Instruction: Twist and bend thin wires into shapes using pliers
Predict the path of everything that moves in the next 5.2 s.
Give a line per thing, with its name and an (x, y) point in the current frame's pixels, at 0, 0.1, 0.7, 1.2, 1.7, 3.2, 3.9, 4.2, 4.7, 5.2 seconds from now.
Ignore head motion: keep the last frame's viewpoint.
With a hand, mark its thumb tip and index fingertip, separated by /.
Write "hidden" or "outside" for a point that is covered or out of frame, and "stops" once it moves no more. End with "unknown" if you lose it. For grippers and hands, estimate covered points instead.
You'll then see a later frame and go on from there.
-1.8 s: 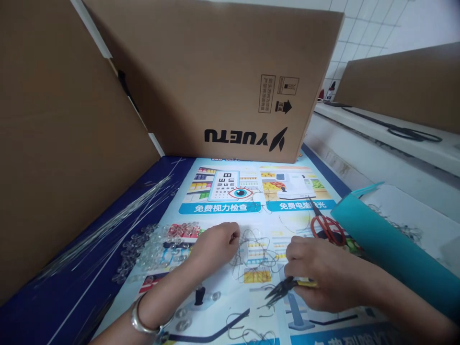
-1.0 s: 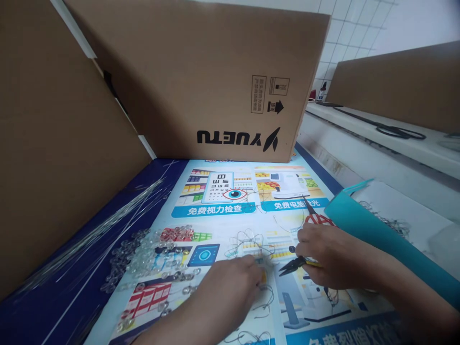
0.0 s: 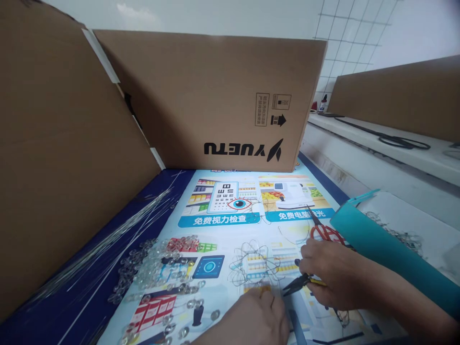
yellow-handled needle-nose pliers: (304, 280) (304, 280) (303, 280) (303, 280) (302, 281) (285, 266) (279, 270) (278, 270) (280, 270) (283, 264)
short bent wire piece: hidden hidden hidden hidden hidden (267, 263) (250, 250) stops
left hand: (285, 319)/(276, 322) (282, 320)/(275, 321) (268, 320)/(275, 330) (262, 330)/(271, 336) (255, 335)/(259, 337) (262, 263)/(262, 274) (243, 251)/(248, 253) (244, 254)/(250, 257) (243, 257)/(250, 256) (243, 252)/(246, 260)
right hand: (313, 283)/(313, 281) (313, 284)/(313, 281) (312, 282)/(310, 280) (312, 285)/(310, 280) (311, 284)/(311, 280) (279, 274)/(280, 272) (272, 278)/(281, 291) (273, 279)/(282, 294) (273, 279)/(281, 286) (279, 270)/(283, 276)

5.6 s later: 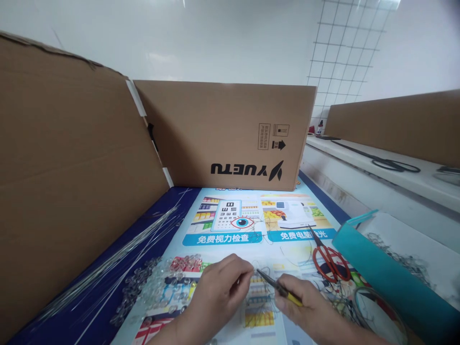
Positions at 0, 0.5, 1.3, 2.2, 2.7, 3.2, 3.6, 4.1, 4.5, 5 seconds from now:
yellow-handled needle-nose pliers: (281, 289) (279, 293) (281, 291) (275, 305) (273, 304) (273, 305) (273, 306) (273, 311) (274, 308) (274, 313)
short bent wire piece: (255, 270) (254, 270) (252, 273) (249, 270) (251, 275) stops
right hand: (275, 299)/(283, 306) (272, 302)/(283, 310) (278, 297)/(280, 302) (273, 312)/(281, 333) (271, 314)/(279, 330) (268, 311)/(278, 329) (266, 314)/(277, 324) (267, 323)/(277, 325) (268, 321)/(278, 323) (270, 329)/(282, 331)

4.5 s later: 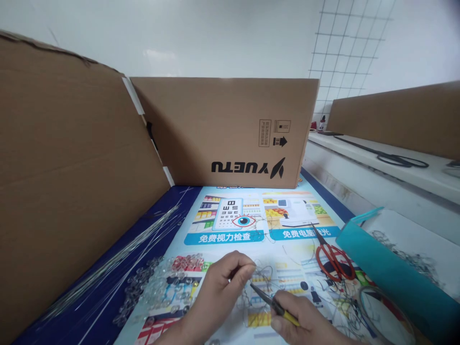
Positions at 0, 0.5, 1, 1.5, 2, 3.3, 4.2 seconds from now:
yellow-handled needle-nose pliers: (277, 309) (278, 314) (297, 262) (295, 259) (266, 260) (271, 259) (270, 253)
short bent wire piece: (253, 274) (253, 276) (255, 264) (257, 268) (259, 271) stops
left hand: (251, 266)/(251, 277) (253, 268)/(255, 277) (251, 265)/(255, 270) (252, 266)/(257, 270) (254, 271)/(258, 276) (258, 273)/(256, 279) (260, 267)/(257, 275)
right hand: (272, 322)/(282, 324) (274, 330)/(286, 332) (295, 266)/(297, 263) (293, 265)/(297, 271) (264, 275)/(263, 273) (266, 275)/(264, 270) (264, 267)/(265, 266)

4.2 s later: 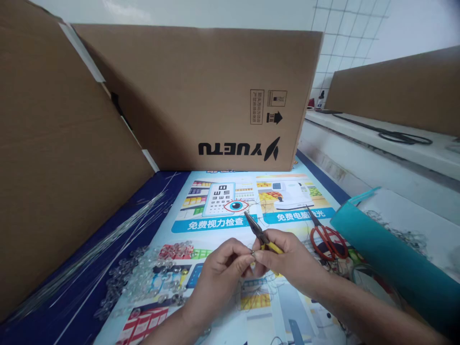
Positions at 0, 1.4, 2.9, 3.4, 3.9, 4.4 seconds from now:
yellow-handled needle-nose pliers: (264, 240) (275, 226) (274, 240) (277, 237) stops
short bent wire piece: (254, 258) (218, 226) (219, 228) (204, 225) (206, 225) (225, 234)
left hand: (252, 254)/(249, 262) (213, 232)/(215, 228) (218, 232)/(219, 226) (200, 226)/(202, 222) (205, 226)/(203, 223) (223, 236)/(223, 240)
right hand: (257, 255)/(257, 253) (269, 236)/(269, 237) (274, 245)/(269, 245) (272, 240)/(270, 239) stops

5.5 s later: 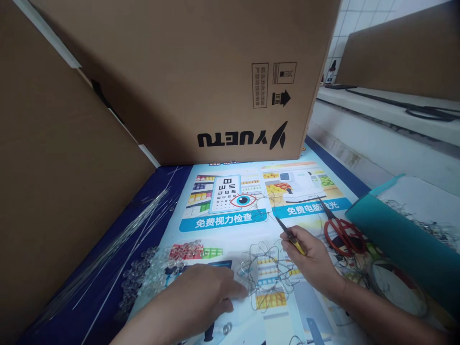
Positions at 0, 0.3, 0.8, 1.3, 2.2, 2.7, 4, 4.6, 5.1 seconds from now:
yellow-handled needle-nose pliers: (291, 236) (291, 236) (292, 237) (292, 238) (284, 246) (283, 248) (266, 257) (261, 257) (258, 263)
flower-shaped wire frame: (266, 272) (267, 273) (267, 273) (268, 273) (267, 276) (267, 278) (264, 282) (261, 283) (265, 284)
left hand: (229, 305)/(248, 301) (227, 303)/(244, 304) (226, 297)/(237, 304) (227, 299)/(238, 303) (243, 261)/(251, 261) (249, 259)/(250, 265) (244, 260)/(251, 263) (244, 261)/(254, 262) (245, 266)/(254, 267)
right hand: (285, 242)/(283, 239) (284, 242)/(283, 239) (284, 242)/(283, 239) (284, 242)/(282, 239) (279, 250)/(278, 250) (278, 252)/(276, 252) (270, 263)/(260, 256) (266, 264)/(256, 260) (270, 261)/(253, 263)

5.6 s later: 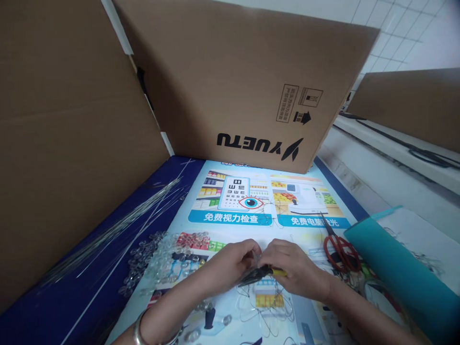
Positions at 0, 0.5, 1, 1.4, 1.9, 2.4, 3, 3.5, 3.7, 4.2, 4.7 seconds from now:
yellow-handled needle-nose pliers: (264, 271) (266, 288) (261, 314) (261, 313) (261, 311) (267, 277) (266, 268) (266, 267) (268, 261) (285, 268) (321, 223)
flower-shaped wire frame: (264, 292) (264, 295) (256, 299) (256, 300) (256, 301) (259, 300) (264, 293) (266, 298) stops
left hand: (251, 262)/(260, 264) (249, 264)/(260, 264) (251, 263)/(260, 261) (251, 264)/(261, 263) (250, 263)/(259, 264) (248, 264)/(258, 273) (253, 269)/(259, 273) (260, 269)/(258, 273) (261, 267)/(258, 273) (254, 267)/(260, 273) (259, 268)/(260, 274)
right hand: (275, 265)/(259, 269) (274, 278)/(261, 279) (268, 304)/(261, 299) (266, 304)/(260, 300) (266, 300)/(260, 298) (276, 271)/(260, 268) (278, 268)/(262, 262) (277, 268)/(262, 263) (277, 266)/(268, 259) (293, 272)/(286, 269) (306, 228)/(303, 219)

